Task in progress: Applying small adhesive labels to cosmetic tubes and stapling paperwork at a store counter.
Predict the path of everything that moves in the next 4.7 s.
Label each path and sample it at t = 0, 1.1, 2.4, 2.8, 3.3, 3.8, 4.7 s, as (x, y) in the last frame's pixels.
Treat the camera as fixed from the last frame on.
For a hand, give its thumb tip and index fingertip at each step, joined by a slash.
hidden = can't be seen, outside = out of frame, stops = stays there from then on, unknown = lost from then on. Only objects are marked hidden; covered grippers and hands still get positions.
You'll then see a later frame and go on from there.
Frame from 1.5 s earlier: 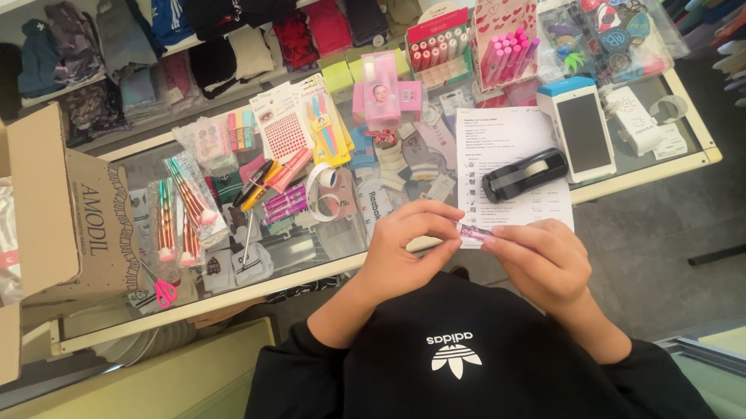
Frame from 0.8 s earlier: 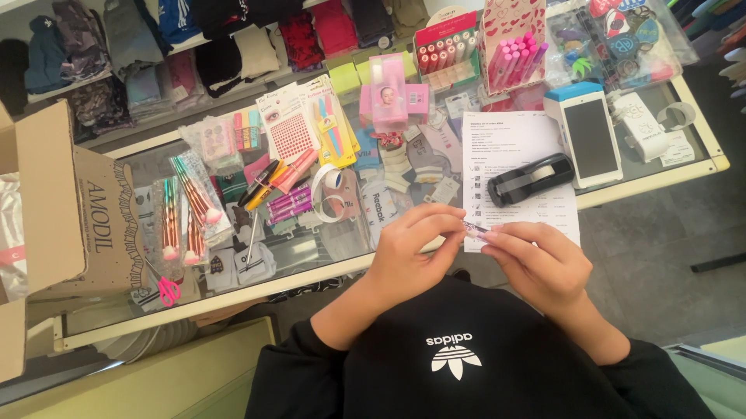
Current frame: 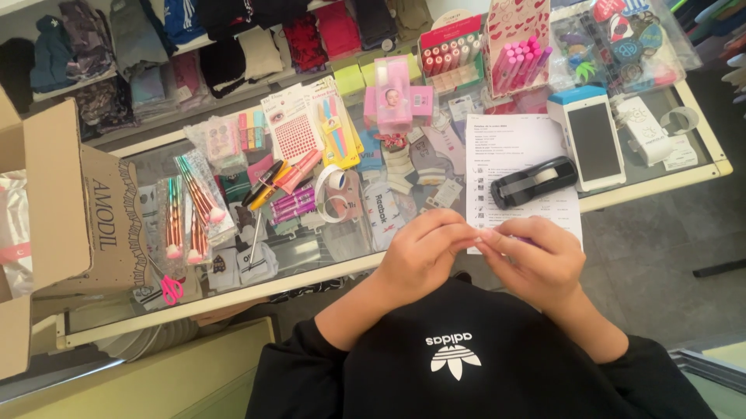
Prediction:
purple lip gloss tube: (485, 236) (590, 226) (550, 159) (546, 163) (551, 162) (550, 163) (546, 165)
left hand: (474, 235)/(476, 232) (496, 192)/(499, 185) (514, 184)/(512, 183) (502, 188)/(493, 172) (492, 193)/(479, 178) (487, 195)/(473, 185) (478, 200)/(469, 194)
right hand: (481, 239)/(479, 232) (581, 223)/(590, 215) (546, 159)/(553, 154) (541, 163)/(547, 157) stops

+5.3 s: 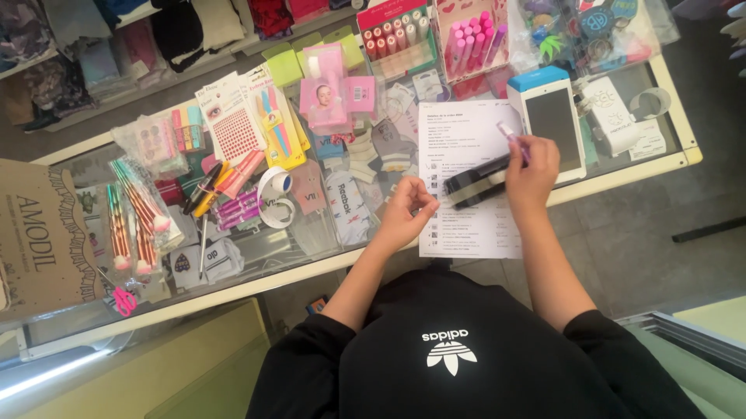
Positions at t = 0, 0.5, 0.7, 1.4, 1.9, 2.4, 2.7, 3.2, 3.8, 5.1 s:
purple lip gloss tube: (518, 144) (504, 141) (512, 139) (502, 140) (505, 140) (507, 140) (504, 140) (502, 143) (512, 136) (460, 217)
left hand: (436, 206)/(422, 193) (434, 203)/(427, 190) (439, 204)/(432, 190) (441, 198)/(431, 186) (441, 195)/(431, 184) (443, 196)/(434, 186) (442, 196)/(433, 187) (445, 198)/(435, 189) (432, 201)/(427, 186) (428, 216)/(439, 197)
right hand: (513, 140)/(521, 140) (503, 138)/(510, 140) (510, 135)/(518, 137) (499, 136)/(506, 138) (501, 136)/(509, 138) (503, 134)/(511, 138) (501, 136)/(509, 139) (498, 139)/(506, 143) (506, 130)/(514, 131) (453, 214)/(455, 207)

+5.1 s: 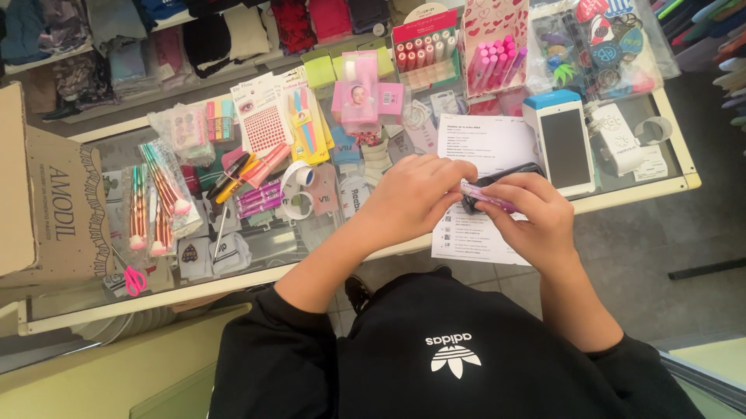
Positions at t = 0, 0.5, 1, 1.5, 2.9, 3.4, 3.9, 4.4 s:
purple lip gloss tube: (490, 199) (484, 196) (483, 196) (488, 195) (494, 218) (494, 211) (492, 210) (485, 208)
left hand: (459, 196)/(473, 177) (459, 194)/(474, 175) (458, 194)/(474, 176) (440, 183)/(463, 172) (468, 202)/(463, 201) (471, 209)/(468, 204) (466, 207)/(478, 195) (458, 198)/(456, 183)
right hand: (480, 198)/(485, 190) (481, 199)/(475, 194) (486, 200)/(475, 191) (498, 197)/(486, 192) (480, 214)/(477, 202) (477, 209)/(479, 196) stops

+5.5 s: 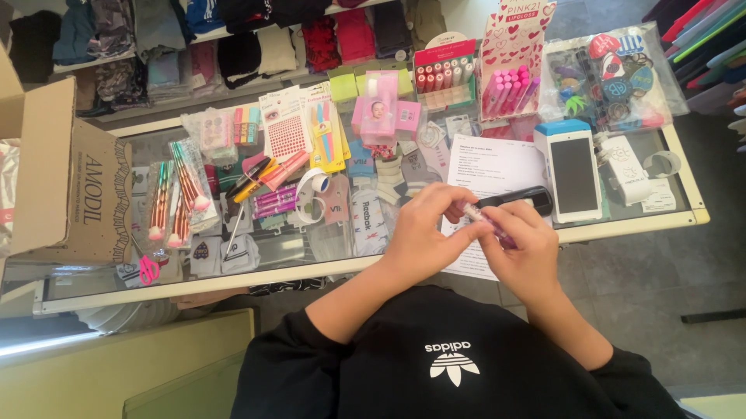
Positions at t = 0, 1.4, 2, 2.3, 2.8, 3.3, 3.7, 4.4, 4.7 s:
purple lip gloss tube: (490, 225) (546, 71) (535, 83) (535, 82) (530, 91) stops
left hand: (487, 224)/(474, 203) (436, 209)/(427, 192) (403, 218)/(400, 207) (401, 221)/(396, 214) (443, 225)/(443, 218) (491, 207)/(494, 199) (486, 213)/(488, 206) (502, 208)/(497, 209) (502, 207)/(498, 210)
right hand: (479, 220)/(484, 213) (564, 55)/(560, 60) (552, 66)/(556, 72) (541, 69)/(549, 67) (543, 56)/(544, 72) (544, 203)/(539, 192) (541, 213)/(535, 195) (536, 215)/(522, 199) (526, 216)/(522, 198)

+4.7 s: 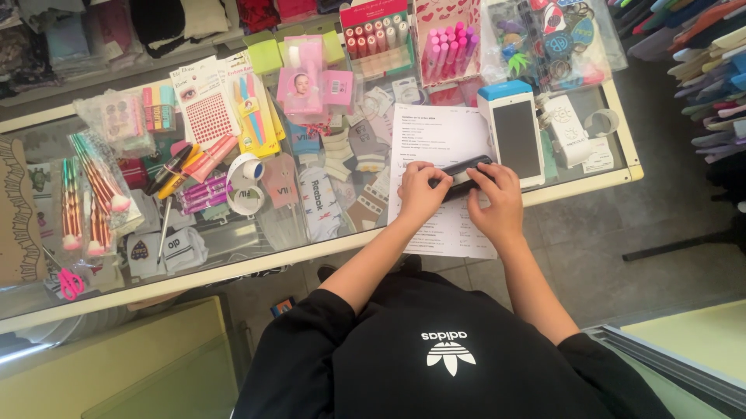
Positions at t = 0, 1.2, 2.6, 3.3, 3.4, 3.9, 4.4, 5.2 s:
white strip of adhesive labels: (245, 184) (245, 184) (245, 184) (245, 184) (245, 180) (257, 175) (240, 179) (225, 181)
left hand: (451, 179)/(446, 183) (415, 193)/(413, 194) (353, 196)/(353, 195) (230, 225)/(227, 218) (233, 224)/(224, 205) (220, 225)/(218, 213) (228, 219)/(227, 219) (199, 222)/(200, 218)
right hand: (474, 188)/(468, 170) (454, 197)/(478, 156) (455, 201)/(477, 158) (288, 224)/(269, 217) (268, 220)/(244, 212) (247, 200)/(250, 199) (227, 222)/(227, 198) (221, 222)/(213, 215)

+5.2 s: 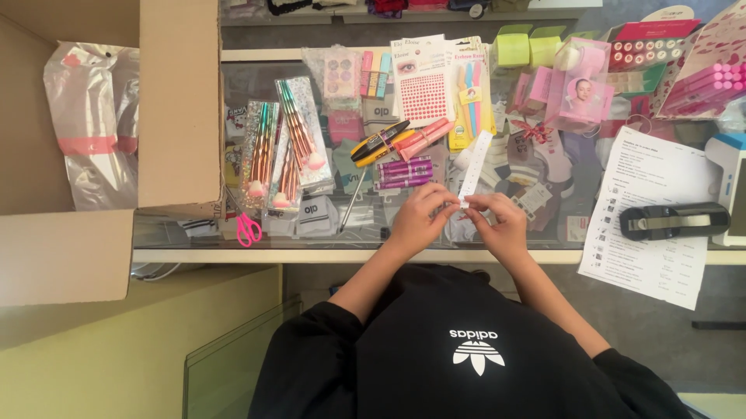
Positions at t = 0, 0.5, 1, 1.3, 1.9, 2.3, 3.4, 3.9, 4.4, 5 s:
purple lip gloss tube: (404, 184) (404, 184) (404, 184) (401, 186) (438, 215) (448, 225) (452, 221) (455, 235) (490, 232) (583, 245)
left hand: (456, 204)/(457, 200) (450, 203)/(449, 203) (360, 185)/(362, 187) (344, 193)/(346, 195) (406, 225)/(416, 221) (418, 221)/(425, 219) (419, 231)/(413, 194) (439, 233)/(437, 226) (475, 226)/(475, 221) (601, 257)/(612, 224)
right hand: (466, 208)/(466, 199) (461, 216)/(460, 203) (428, 212)/(415, 198) (411, 194)/(409, 184) (450, 221)/(446, 211) (456, 227)/(452, 217) (462, 226)/(460, 219) (459, 239)/(455, 231) (496, 237)/(491, 228) (596, 256)/(590, 246)

